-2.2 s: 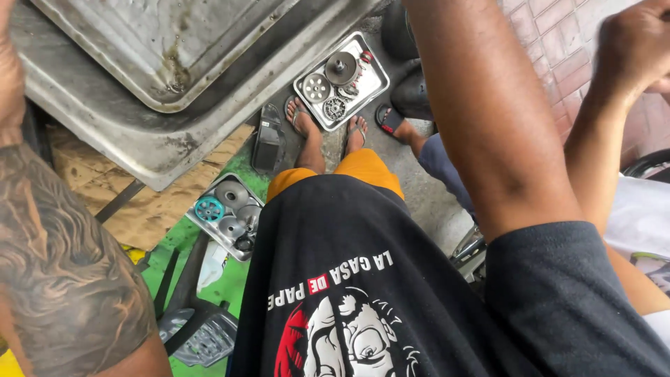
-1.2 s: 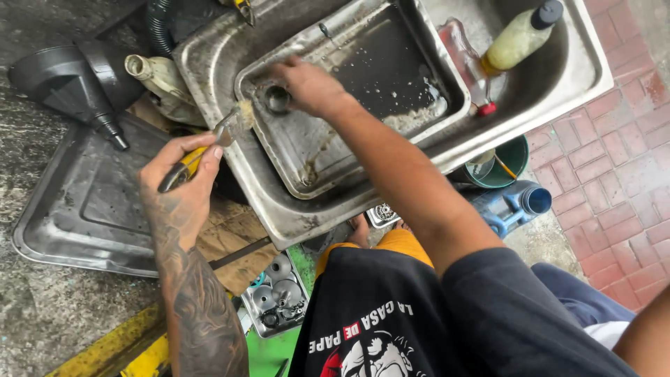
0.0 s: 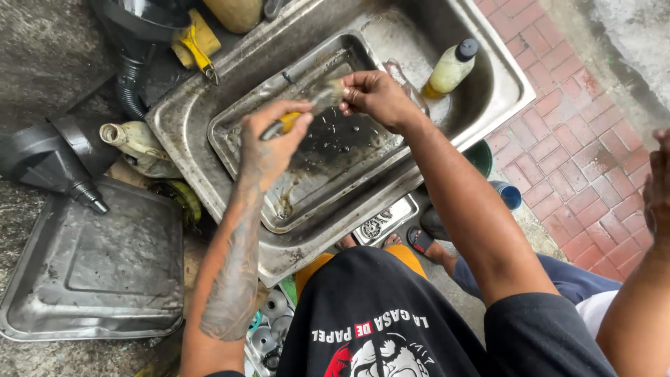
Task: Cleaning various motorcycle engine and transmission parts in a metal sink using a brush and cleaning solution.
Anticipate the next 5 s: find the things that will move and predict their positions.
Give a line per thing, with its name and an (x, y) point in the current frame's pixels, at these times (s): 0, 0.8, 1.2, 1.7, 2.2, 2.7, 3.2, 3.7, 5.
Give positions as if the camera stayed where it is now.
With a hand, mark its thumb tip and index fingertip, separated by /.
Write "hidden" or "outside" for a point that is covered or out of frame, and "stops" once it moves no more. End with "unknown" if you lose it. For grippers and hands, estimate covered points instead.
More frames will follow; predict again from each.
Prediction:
yellow-handled paintbrush: (299, 114) (282, 135) (306, 127) (286, 132) (277, 132) (282, 139) (274, 158) (273, 136) (297, 147)
small metal nut: (347, 93) (348, 87) (343, 91) (336, 95) (328, 99) (328, 107) (324, 110) (328, 89) (341, 113)
left hand: (306, 120)/(308, 110) (293, 127)/(294, 125) (318, 128)/(320, 123) (293, 142)/(300, 139) (289, 142)/(290, 130) (292, 144)/(293, 134) (272, 176)/(283, 130) (284, 139)/(285, 137) (301, 152)/(312, 150)
right hand: (343, 94)/(333, 94) (344, 85)/(343, 90) (336, 98)/(330, 88) (321, 108)/(316, 99) (321, 112)/(321, 105) (319, 115)/(321, 113) (311, 117)/(319, 107) (330, 88)/(322, 84) (333, 121)/(319, 112)

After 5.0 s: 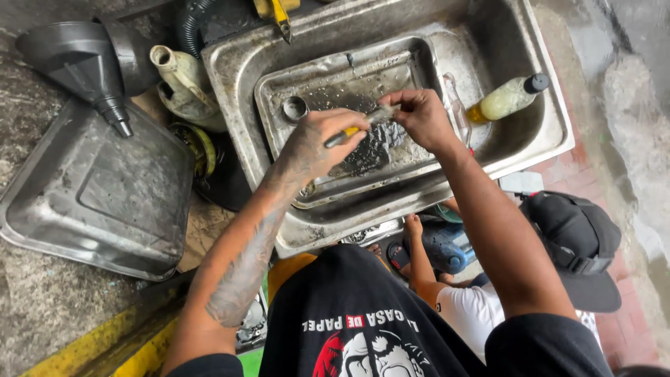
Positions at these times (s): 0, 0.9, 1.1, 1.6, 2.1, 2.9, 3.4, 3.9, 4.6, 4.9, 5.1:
yellow-handled paintbrush: (356, 127) (331, 127) (316, 114) (353, 127) (348, 131) (337, 115) (354, 126) (345, 128) stops
small metal nut: (394, 109) (387, 107) (387, 110) (406, 115) (401, 117) (398, 117) (407, 118) (384, 117) hidden hidden hidden
left hand: (358, 133)/(369, 134) (339, 135)/(346, 135) (326, 127)/(329, 121) (354, 137)/(365, 135) (348, 139)/(359, 139) (340, 122)/(347, 123) (358, 136)/(367, 135) (350, 133)/(354, 132) (343, 133)/(346, 126) (347, 142)/(352, 143) (351, 132)/(361, 127)
right hand: (383, 115)/(372, 102) (370, 116)/(370, 105) (380, 118)/(383, 104) (395, 125)/(392, 110) (389, 124)/(385, 110) (396, 124)/(397, 113) (385, 124)/(389, 108) (382, 124)/(381, 113) (388, 123)/(383, 120) (384, 150)/(380, 151) (378, 134)/(377, 126)

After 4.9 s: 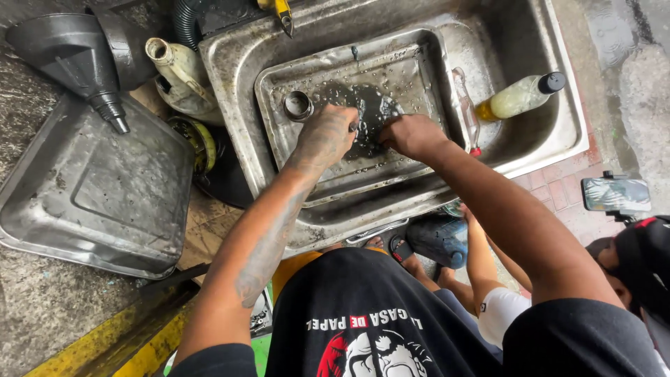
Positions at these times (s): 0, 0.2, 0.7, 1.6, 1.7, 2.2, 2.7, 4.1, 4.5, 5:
yellow-handled paintbrush: (353, 124) (349, 123) (340, 135) (378, 126) (361, 114) (344, 123) (338, 120) (354, 129) (371, 134) (346, 126)
small metal nut: hidden hidden hidden (424, 110) (416, 104) (409, 107) (408, 104) (417, 120) (425, 114) (432, 109)
left hand: (349, 139)/(354, 140) (352, 130)/(362, 126) (346, 140)/(352, 137) (379, 132)/(392, 126) (361, 122)/(373, 114) (345, 132)/(354, 126) (342, 134)/(347, 125) (352, 133)/(362, 130) (371, 143)/(378, 138) (345, 134)/(346, 133)
right hand: (387, 146)/(384, 146) (382, 131)/(380, 121) (384, 124)/(385, 99) (409, 104)/(406, 93) (413, 105)/(410, 96) (398, 104)/(398, 96) (403, 102)/(400, 92) (406, 128)/(416, 111) (414, 113)/(419, 102) (421, 114)/(432, 98)

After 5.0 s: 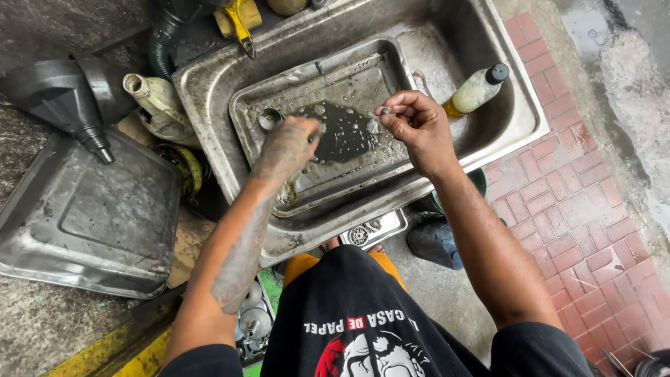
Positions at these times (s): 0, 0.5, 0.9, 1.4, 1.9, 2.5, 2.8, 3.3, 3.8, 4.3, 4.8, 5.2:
yellow-handled paintbrush: (313, 136) (314, 132) (309, 133) (314, 145) (293, 190) stops
small metal nut: (385, 111) (383, 122) (383, 124) (378, 125) hidden hidden hidden hidden hidden hidden hidden hidden
clear bottle with red cap: (422, 86) (422, 86) (422, 86) (422, 86) (422, 86) (422, 86) (422, 86) (443, 111) (461, 105) (362, 84) (281, 123) (274, 124)
black-capped bottle of yellow liquid: (475, 91) (475, 91) (475, 91) (475, 91) (475, 91) (476, 71) (457, 34) (440, 18) stops
left hand: (317, 145)/(318, 144) (329, 142)/(334, 133) (315, 144)/(323, 137) (319, 152)/(327, 149) (275, 197)/(304, 185) (315, 140)/(313, 105) (386, 128)/(393, 111) (450, 117)/(448, 120) (443, 96)/(449, 101) (322, 96)/(337, 72) (258, 98)/(269, 110) (276, 100)/(282, 108)
right hand: (376, 117)/(384, 101) (373, 128)/(375, 121) (379, 125)/(378, 124) (372, 127)/(376, 127) (431, 105)/(424, 114) (490, 53)/(511, 46) (461, 12)/(482, 7) (451, 17)/outside (552, 146)/(559, 136) (403, 86)/(383, 96) (316, 95)/(311, 91) (324, 95)/(309, 87)

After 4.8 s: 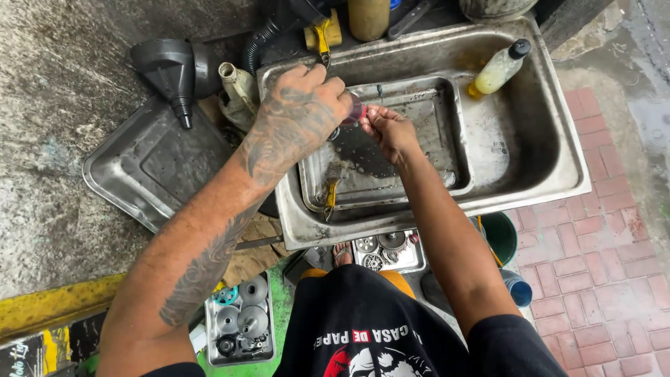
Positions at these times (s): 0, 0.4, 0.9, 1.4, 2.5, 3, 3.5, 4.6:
cylindrical metal sleeve: (332, 133) (330, 128) (329, 123) (327, 117) (373, 135) (369, 145) (377, 142) (386, 159)
clear bottle with red cap: (348, 108) (318, 110) (295, 111) hidden (397, 302) (385, 325) (397, 353) outside
left hand: (325, 97)/(332, 109) (339, 103)/(342, 111) (319, 105)/(325, 111) (288, 128)/(291, 125) (346, 167)/(354, 167) (334, 188)/(341, 188) (344, 187)/(351, 188) (364, 199)/(366, 197)
right hand: (370, 113)/(366, 108) (376, 114)/(365, 105) (362, 113)/(358, 107) (325, 127)/(328, 128) (384, 136)/(385, 141) (384, 136)/(390, 151) (378, 149)/(378, 149) (381, 153)/(388, 158)

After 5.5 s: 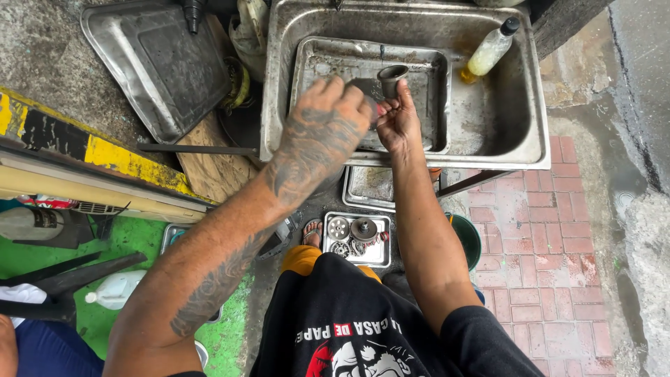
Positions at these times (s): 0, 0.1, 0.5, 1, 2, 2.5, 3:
cylindrical metal sleeve: (393, 81) (391, 85) (394, 88) hidden hidden (400, 51) (431, 109)
clear bottle with red cap: (366, 105) (371, 106) (368, 113) (374, 100) (345, 56) (348, 32) outside
left hand: (354, 112)/(356, 108) (362, 113)/(368, 109) (358, 116)/(366, 109) (374, 103)/(371, 93) (329, 73)/(332, 53) (333, 47)/(333, 26) outside
right hand: (401, 81)/(397, 99) (404, 73)/(387, 90) (410, 86)/(398, 101) (393, 104)/(392, 100) (376, 70)/(371, 83) (408, 34)/(405, 54) (427, 119)/(433, 114)

